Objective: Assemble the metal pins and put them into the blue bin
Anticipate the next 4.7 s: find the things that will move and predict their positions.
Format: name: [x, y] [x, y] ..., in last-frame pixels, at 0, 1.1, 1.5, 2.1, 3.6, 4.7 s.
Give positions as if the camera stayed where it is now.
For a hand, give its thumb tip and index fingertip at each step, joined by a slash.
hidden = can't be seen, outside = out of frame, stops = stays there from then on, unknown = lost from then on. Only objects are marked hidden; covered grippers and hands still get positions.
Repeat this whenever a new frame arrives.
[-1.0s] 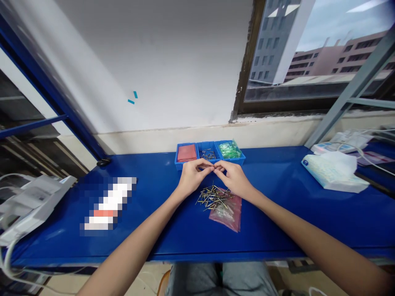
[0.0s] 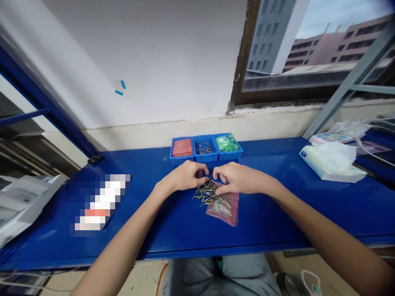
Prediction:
pile of metal pins: [209, 192] [208, 188] [205, 183] [206, 186] stops
left hand: [206, 180]/[208, 178] [209, 198]/[208, 182] [207, 191]/[205, 175] [200, 170]/[204, 170] [206, 165]/[208, 164] [209, 165]/[208, 165]
right hand: [216, 193]/[216, 183] [217, 190]/[217, 185] [213, 184]/[214, 181] [216, 172]/[213, 172] [212, 165]/[212, 171] [211, 166]/[210, 168]

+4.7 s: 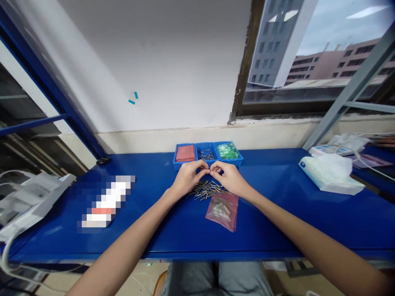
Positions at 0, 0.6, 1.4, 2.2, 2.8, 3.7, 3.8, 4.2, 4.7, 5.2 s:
small metal pin: [210, 170] [210, 166] [210, 169] [211, 165] [209, 167] [211, 165] [213, 167] [212, 170] [210, 166] [212, 149]
left hand: [210, 170]/[209, 170] [207, 169]/[212, 165] [208, 170]/[211, 164] [207, 168]/[213, 165] [207, 166]/[209, 163] [209, 167]/[213, 165] [210, 169]/[214, 167] [214, 175]/[214, 164] [209, 166]/[212, 166] [201, 160]/[202, 156]
right hand: [212, 171]/[210, 173] [213, 168]/[212, 168] [210, 174]/[210, 177] [211, 168]/[211, 172] [210, 173]/[208, 177] [211, 166]/[209, 169] [211, 165]/[210, 169] [210, 168]/[210, 173] [210, 169]/[210, 171] [214, 151]/[212, 152]

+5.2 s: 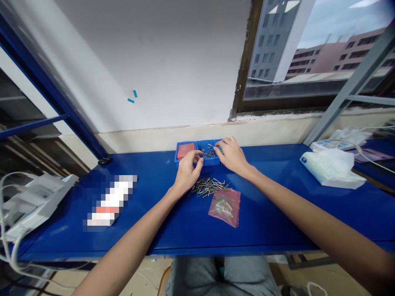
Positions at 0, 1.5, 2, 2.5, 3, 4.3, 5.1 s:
left hand: [202, 159]/[204, 154] [213, 176]/[212, 175] [210, 173]/[210, 176] [209, 170]/[208, 172] [208, 164]/[209, 162] [214, 168]/[214, 166] [208, 167]/[210, 167]
right hand: [216, 149]/[214, 150] [215, 167]/[215, 168] [215, 166]/[213, 169] [215, 165]/[212, 166] [214, 166]/[213, 170] [211, 168]/[208, 170] [211, 166]/[212, 174]

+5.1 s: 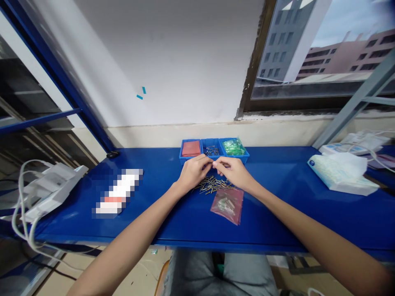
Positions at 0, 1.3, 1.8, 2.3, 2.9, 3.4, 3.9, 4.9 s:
small metal pin: [214, 163] [214, 162] [217, 161] [217, 161] [215, 164] [214, 150] hidden hidden
left hand: [212, 164]/[214, 164] [212, 162]/[215, 160] [215, 162]/[217, 159] [214, 162]/[217, 160] [216, 163]/[215, 163] [203, 155]/[205, 152] [205, 172]/[209, 172] [206, 175]/[207, 177]
right hand: [215, 163]/[216, 170] [214, 164]/[215, 167] [215, 165]/[214, 168] [218, 163]/[217, 167] [216, 165]/[215, 167] [217, 152]/[216, 153] [215, 172]/[215, 174] [214, 174]/[215, 177]

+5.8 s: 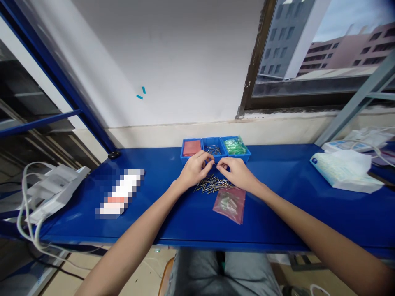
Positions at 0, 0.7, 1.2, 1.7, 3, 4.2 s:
left hand: [213, 161]/[214, 161] [214, 166]/[215, 163] [214, 165]/[215, 166] [212, 156]/[206, 158] [202, 175]/[206, 176] [213, 164]/[215, 164]
right hand: [219, 166]/[218, 170] [218, 166]/[217, 171] [219, 161]/[218, 167] [220, 158]/[219, 161] [215, 173]/[215, 175] [217, 167]/[218, 171]

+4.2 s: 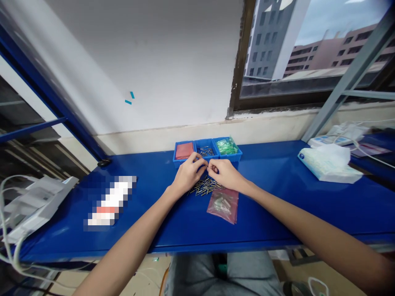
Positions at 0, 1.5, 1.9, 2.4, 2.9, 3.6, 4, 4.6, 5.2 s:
left hand: [206, 166]/[208, 166] [206, 165]/[209, 161] [205, 165]/[209, 161] [202, 163]/[206, 161] [207, 166]/[207, 159] [201, 166]/[205, 162] [203, 172]/[205, 171] [201, 173]/[204, 172] [206, 171]/[208, 166]
right hand: [209, 169]/[211, 173] [209, 166]/[208, 167] [210, 166]/[209, 169] [208, 165]/[207, 167] [210, 166]/[208, 168] [212, 167]/[210, 169] [211, 177]/[209, 178] [212, 176]/[212, 181] [214, 172]/[213, 176]

